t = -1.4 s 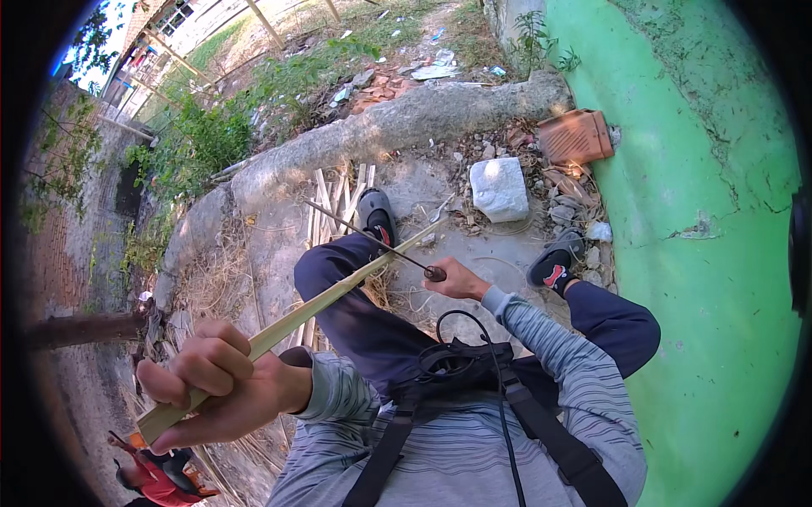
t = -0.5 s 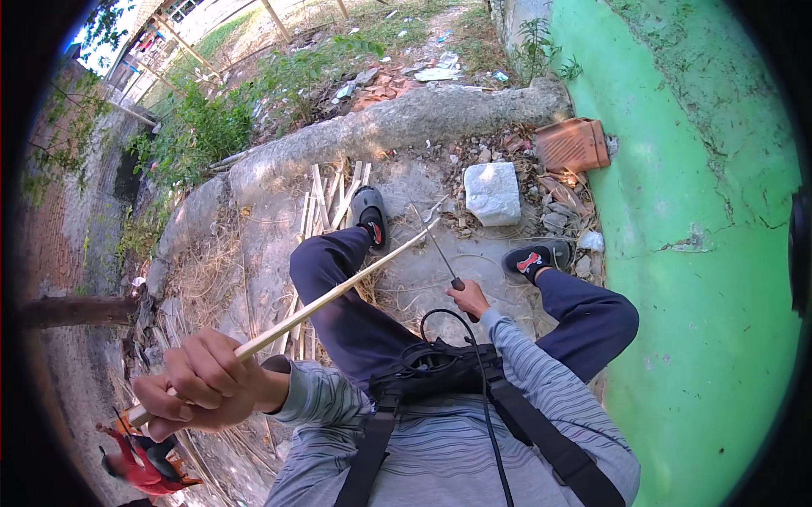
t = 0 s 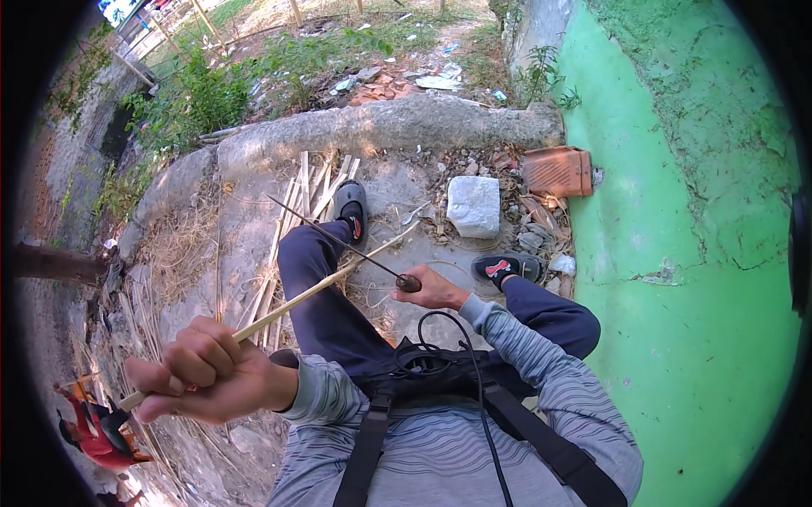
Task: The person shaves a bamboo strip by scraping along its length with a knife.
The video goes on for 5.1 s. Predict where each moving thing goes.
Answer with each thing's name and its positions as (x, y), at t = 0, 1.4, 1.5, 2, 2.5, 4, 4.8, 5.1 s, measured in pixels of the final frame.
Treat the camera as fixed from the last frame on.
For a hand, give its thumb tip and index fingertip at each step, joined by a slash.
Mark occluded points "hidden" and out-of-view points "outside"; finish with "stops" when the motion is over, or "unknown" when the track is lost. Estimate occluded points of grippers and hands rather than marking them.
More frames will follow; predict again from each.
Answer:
long bamboo strip: (311, 292) (355, 301) (358, 310) (323, 259) (366, 280) (358, 231) (349, 222) (340, 214)
long knife with a dark handle: (348, 246) (365, 239) (353, 247) (315, 211) (331, 256) (365, 210) (370, 205) (387, 190)
left hand: (143, 419)/(174, 384) outside/(265, 462) outside/(279, 470) (160, 444)/(199, 380) (288, 428)/(323, 380) (227, 396)/(267, 357) (203, 369)/(246, 339) (176, 345)/(218, 322)
right hand: (395, 295)/(414, 294) (422, 285)/(431, 278) (418, 298)/(427, 291) (400, 280)/(409, 274) (408, 294)/(413, 288) (406, 262)/(416, 263) (404, 248)/(415, 251) (410, 233)/(417, 235)

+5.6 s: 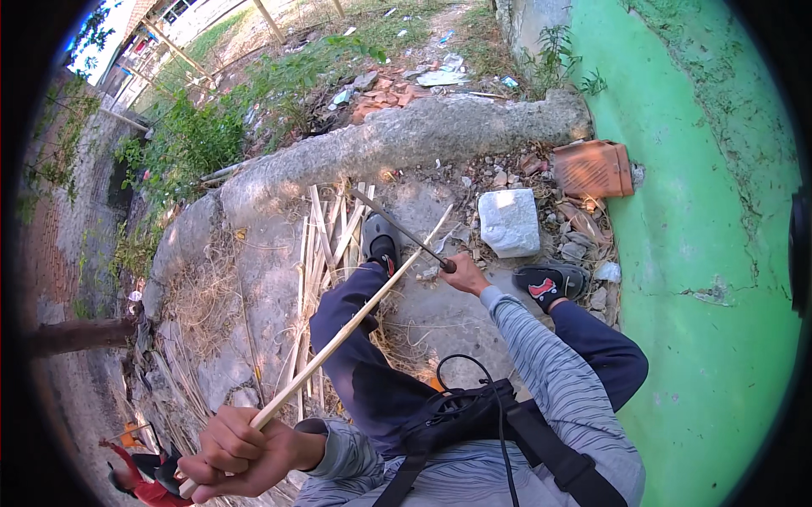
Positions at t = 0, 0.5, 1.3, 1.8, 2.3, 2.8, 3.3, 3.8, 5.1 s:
long bamboo strip: (345, 332) (338, 331) (378, 416) (432, 460) (488, 467) (479, 474) (507, 477) (508, 461) (493, 472)
long knife with a dark handle: (406, 232) (424, 236) (531, 324) (511, 293) (511, 307) (517, 297) (516, 308) (513, 310) (527, 291)
left hand: (194, 501)/(225, 471) (185, 487)/(214, 459) (213, 501)/(260, 466) outside/(330, 471) outside/(387, 470) outside/(379, 475) outside/(414, 482) outside/(411, 482) outside/(399, 506)
right hand: (439, 274)/(446, 271) (450, 281)/(460, 284) (517, 349)/(522, 359) (501, 335)/(506, 344) (498, 340)/(501, 346) (500, 340)/(505, 347) (499, 343)/(501, 351) (497, 343)/(499, 349) (507, 338)/(509, 347)

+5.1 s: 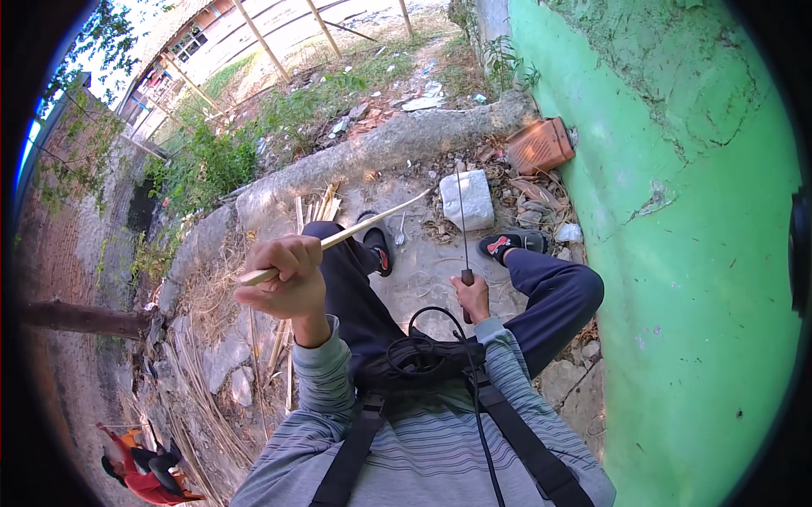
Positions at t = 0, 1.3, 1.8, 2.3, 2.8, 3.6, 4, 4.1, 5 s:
long bamboo strip: (340, 236) (333, 235) (341, 241) (329, 233) (320, 230) (306, 211) (304, 198) (299, 199) (326, 213)
long knife with a dark handle: (463, 233) (319, 250) (336, 237) (329, 239) (314, 238) (355, 203) (380, 194) (392, 194) (420, 197)
left hand: (221, 297)/(281, 274) (290, 315)/(324, 311) (291, 346)/(325, 319) (255, 323)/(309, 312) (232, 313)/(296, 307) (206, 286)/(261, 281) (200, 267)/(254, 268) (198, 267)/(252, 266) (233, 286)/(271, 267)
right hand: (452, 277)/(457, 288) (383, 261)/(402, 272) (389, 256)/(406, 269) (385, 256)/(402, 271) (376, 249)/(391, 267) (385, 235)/(402, 252) (398, 219)/(415, 237) (405, 217)/(418, 239) (424, 255)/(438, 268)

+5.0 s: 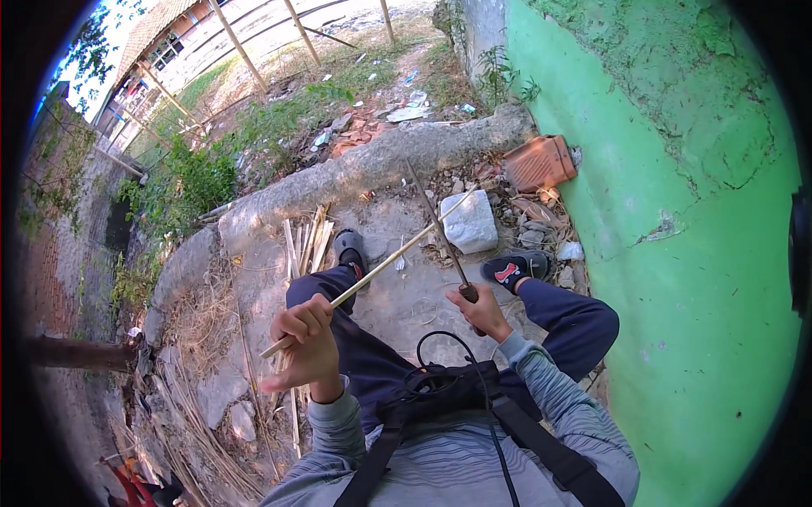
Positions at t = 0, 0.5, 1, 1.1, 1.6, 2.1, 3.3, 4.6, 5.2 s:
long bamboo strip: (368, 278) (343, 274) (325, 312) (312, 313) (352, 308) (357, 314) (352, 303) (355, 291) (338, 277)
long knife with a dark handle: (440, 232) (415, 233) (411, 235) (401, 236) (409, 243) (338, 274) (349, 253) (381, 232) (382, 229)
left hand: (268, 378)/(305, 342) (232, 306)/(250, 307) (213, 467)/(245, 414) (205, 477)/(240, 422) (314, 429)/(333, 384) (331, 426)/(348, 386) (313, 433)/(332, 381) (364, 370)/(325, 376) (336, 360)/(295, 369)
right hand: (448, 295)/(461, 305) (436, 296)/(451, 302) (438, 297)/(451, 299) (436, 297)/(448, 298) (436, 298)/(452, 300) (406, 302)/(418, 309) (400, 281)/(417, 295) (412, 262)/(427, 274) (409, 256)/(426, 266)

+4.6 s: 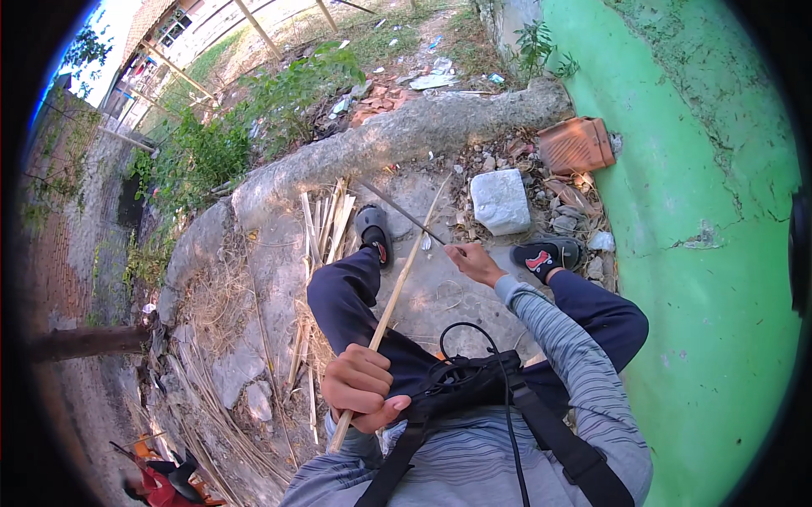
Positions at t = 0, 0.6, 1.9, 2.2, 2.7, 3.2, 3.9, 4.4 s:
long bamboo strip: (391, 307) (370, 288) (353, 279) (367, 288) (391, 307) (382, 298) (388, 289) (372, 292)
long knife with a dark handle: (409, 217) (408, 211) (473, 216) (485, 254) (346, 275) (352, 258) (382, 237) (357, 246)
left hand: (403, 398)/(358, 402) (372, 389)/(325, 394) (309, 399)/(307, 383) (288, 373)/(328, 377) (306, 362)/(354, 365) (296, 351)/(341, 363) (300, 353)/(343, 365) (318, 415)/(334, 355)
right hand: (443, 251)/(457, 263) (439, 242)/(455, 252) (470, 237)/(480, 250) (481, 263)/(490, 280) (424, 316)/(438, 313) (423, 293)/(444, 301) (428, 275)/(446, 286) (421, 289)/(440, 304)

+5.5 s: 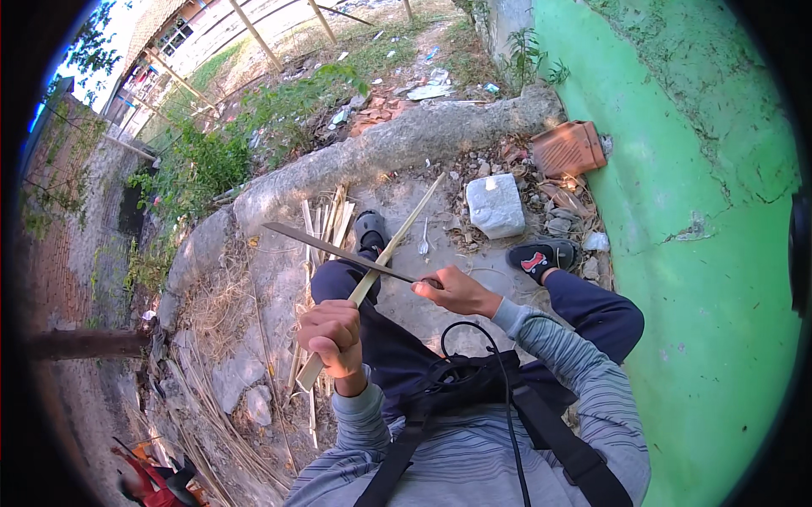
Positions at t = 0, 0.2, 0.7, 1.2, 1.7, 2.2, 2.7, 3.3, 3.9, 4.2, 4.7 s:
long bamboo strip: (370, 276) (376, 271) (381, 266) (372, 263) (359, 249) (344, 243) (336, 247) (352, 266) (375, 271) (379, 265) (376, 262)
long knife with a dark handle: (349, 256) (390, 230) (406, 220) (410, 220) (400, 215) (404, 207) (415, 206) (363, 242) (353, 266) (393, 231) (386, 229)
left hand: (307, 344)/(336, 350) (314, 345)/(339, 349) (322, 344)/(343, 348) (326, 350)/(341, 351) (296, 337)/(322, 347) (256, 319)/(289, 334) (245, 320)/(279, 336) (286, 350)/(320, 332) (316, 330)/(335, 340) (319, 324)/(337, 338) (300, 322)/(332, 339)
right hand: (414, 284)/(435, 294) (424, 263)/(445, 276) (430, 251)/(452, 266) (438, 260)/(451, 260) (440, 247)/(445, 245) (438, 236)/(444, 235) (445, 238)/(451, 236) (421, 289)/(436, 285) (428, 296)/(441, 291) (440, 276)/(452, 277) (431, 277)/(440, 278)

